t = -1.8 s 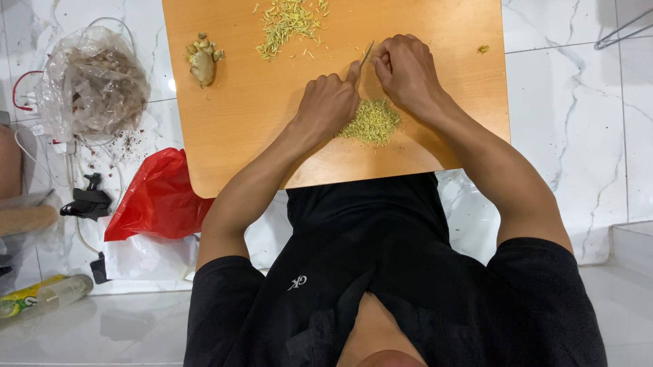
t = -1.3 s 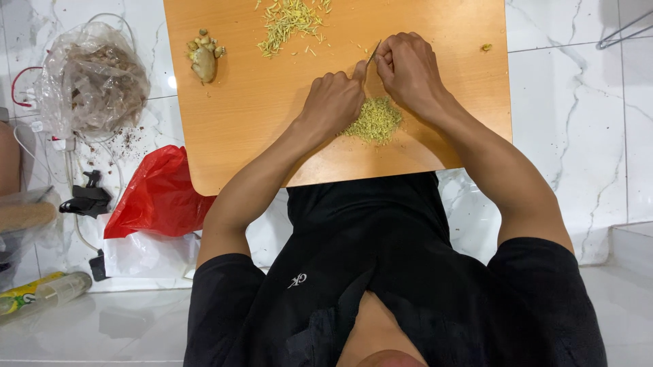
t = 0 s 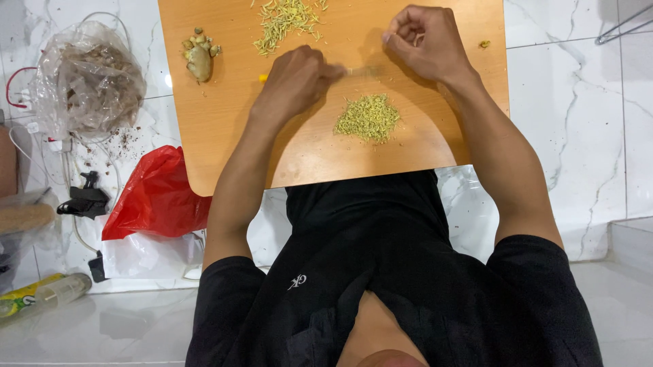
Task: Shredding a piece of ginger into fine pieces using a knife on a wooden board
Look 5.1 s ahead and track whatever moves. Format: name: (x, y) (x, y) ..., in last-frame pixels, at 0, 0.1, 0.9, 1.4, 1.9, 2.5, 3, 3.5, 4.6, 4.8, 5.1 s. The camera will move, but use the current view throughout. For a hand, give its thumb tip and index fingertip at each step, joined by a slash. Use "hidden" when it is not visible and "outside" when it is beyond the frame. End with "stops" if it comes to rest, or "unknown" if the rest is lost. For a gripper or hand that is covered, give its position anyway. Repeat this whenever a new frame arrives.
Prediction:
small knife with yellow handle: (322, 74) (329, 88) (309, 73) (329, 92) (338, 91) (340, 89) (338, 89) (339, 87) (339, 88) (341, 90) (342, 93)
left hand: (332, 72)/(327, 86) (329, 95)/(344, 90) (323, 80)/(329, 71) (327, 99)/(325, 97) (338, 89)/(342, 90) (339, 88)/(342, 90) (337, 85)/(327, 99) (336, 87)/(334, 97) (333, 93)/(338, 99) stops
right hand: (391, 40)/(393, 40) (387, 39)/(383, 42) (382, 62)/(393, 74) (367, 90)/(371, 84) (375, 90)/(373, 83) (374, 85)/(375, 80) (354, 93)/(357, 85) (362, 88)/(361, 79) (372, 71)/(375, 69) (373, 83)/(373, 73) (374, 84)/(374, 78)

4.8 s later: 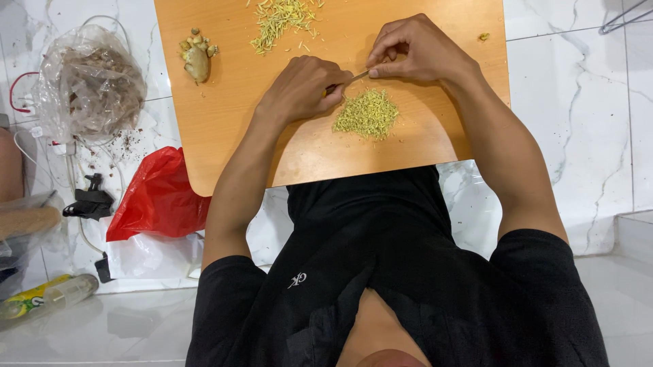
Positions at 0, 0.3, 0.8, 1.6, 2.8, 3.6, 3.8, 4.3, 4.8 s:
small knife with yellow handle: (340, 85) (341, 88) (344, 86) (339, 89) (339, 93) (327, 56) (334, 61) (327, 44) (321, 40)
left hand: (333, 88)/(333, 94) (333, 89)/(335, 96) (332, 92)/(326, 99) (326, 96)/(329, 103) (332, 97)/(351, 91) (332, 57)/(338, 55) (340, 63)/(341, 61) (333, 43)/(327, 48) (325, 37)/(319, 44)
right hand: (373, 77)/(373, 67) (374, 78)/(374, 72) (364, 87)/(366, 79) (374, 81)/(369, 70) (379, 92)/(366, 71) (386, 74)/(385, 88) (371, 71)/(366, 68) (354, 73)/(355, 76) (344, 100)/(347, 90)

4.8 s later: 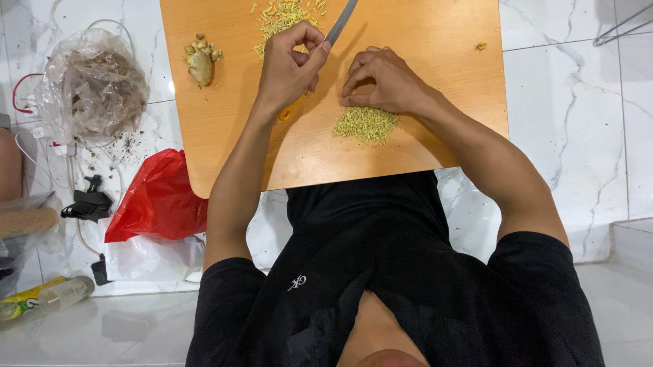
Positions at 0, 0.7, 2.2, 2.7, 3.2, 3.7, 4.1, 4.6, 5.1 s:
small knife with yellow handle: (323, 50) (319, 43) (288, 32) (314, 41) (327, 47) (308, 42) (315, 48) (309, 59) (340, 69)
small bunch of ginger strips: hidden hidden hidden (339, 49) (346, 53) (353, 40) (357, 45) (353, 61) (364, 56)
left hand: (328, 47)/(322, 54) (322, 42)/(318, 46) (289, 23)/(289, 21) (333, 52)/(332, 54) (341, 54)/(343, 45) (346, 42)/(343, 31) (355, 51)/(353, 39) (347, 49)/(345, 42) (354, 67)/(364, 55)
right hand: (344, 108)/(348, 99) (363, 105)/(365, 99) (366, 53)/(361, 51) (353, 52)/(343, 49) (350, 55)/(350, 58) (359, 41)/(350, 44) (360, 52)/(362, 52) (358, 60)/(361, 49) (363, 56)/(371, 38)

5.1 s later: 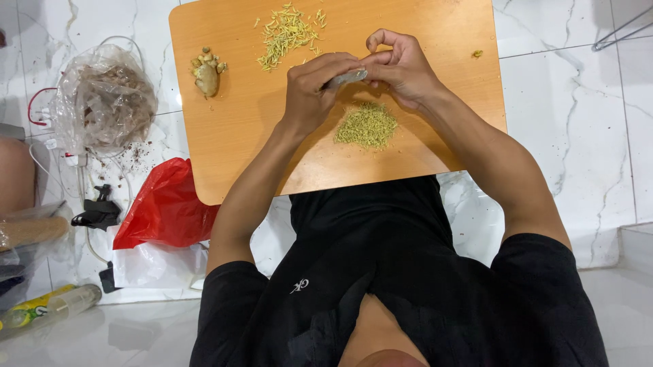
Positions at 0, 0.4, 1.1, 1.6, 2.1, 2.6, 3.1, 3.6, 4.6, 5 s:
small knife with yellow handle: (339, 80) (336, 86) (332, 88) (334, 92) (334, 90) (320, 52) (342, 90) (340, 98) stops
left hand: (353, 78)/(362, 66) (351, 74)/(358, 59) (349, 76)/(359, 61) (349, 67)/(349, 67) (351, 69)/(351, 66) (313, 70)/(318, 36) (342, 99)/(343, 58) (343, 102)/(343, 69) (352, 103)/(346, 65) (347, 95)/(346, 68)
right hand: (361, 68)/(369, 50) (362, 65)/(367, 49) (360, 71)/(379, 62) (360, 71)/(365, 54) (361, 71)/(377, 59) (362, 65)/(356, 60) (362, 63)/(365, 68) (364, 65)/(364, 65) (366, 62)/(372, 71) (367, 64)/(366, 67)

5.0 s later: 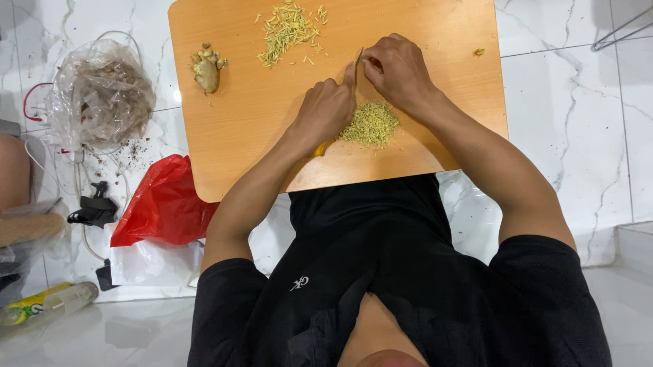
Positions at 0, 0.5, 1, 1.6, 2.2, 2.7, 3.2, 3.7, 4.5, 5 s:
small knife with yellow handle: (345, 94) (345, 94) (347, 93) (348, 93) (341, 89) (323, 95) (333, 95) (278, 29) (273, 39) (272, 38)
left hand: (348, 92)/(347, 65) (348, 99)/(347, 63) (351, 98)/(350, 60) (349, 98)/(353, 61) (345, 92)/(353, 64) (330, 97)/(343, 95) (339, 99)/(348, 96) (286, 28)/(295, 3) (275, 43)/(275, 42) (275, 43)/(276, 36)
right hand: (368, 60)/(367, 64) (366, 62)/(366, 61) (370, 59)/(372, 66) (372, 61)/(374, 68) (374, 62)/(373, 65) (382, 74)/(389, 70) (376, 114)/(376, 109) (381, 121)/(369, 114) (368, 113)/(370, 109) (365, 106)/(363, 101)

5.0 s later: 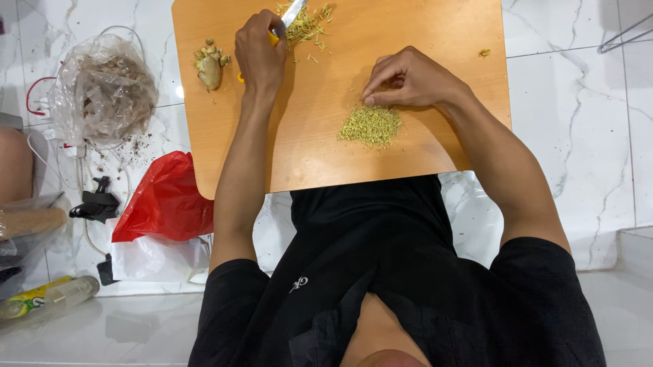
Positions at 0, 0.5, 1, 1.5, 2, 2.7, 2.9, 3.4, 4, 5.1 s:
left hand: (279, 39)/(280, 32) (284, 44)/(270, 49) (269, 42)/(271, 40) (273, 46)/(276, 41) (280, 38)/(274, 28) (276, 38)/(279, 37) (276, 26)/(274, 32) (279, 26)/(274, 35) (281, 30)/(275, 33) (284, 29)/(276, 37)
right hand: (369, 105)/(367, 99) (367, 93)/(366, 90) (367, 90)/(364, 86) (367, 89)/(366, 87) (367, 87)/(364, 84) (366, 85)/(365, 82) (365, 85)/(364, 82) (366, 93)/(366, 88) (368, 102)/(368, 103) (370, 103)/(364, 98)

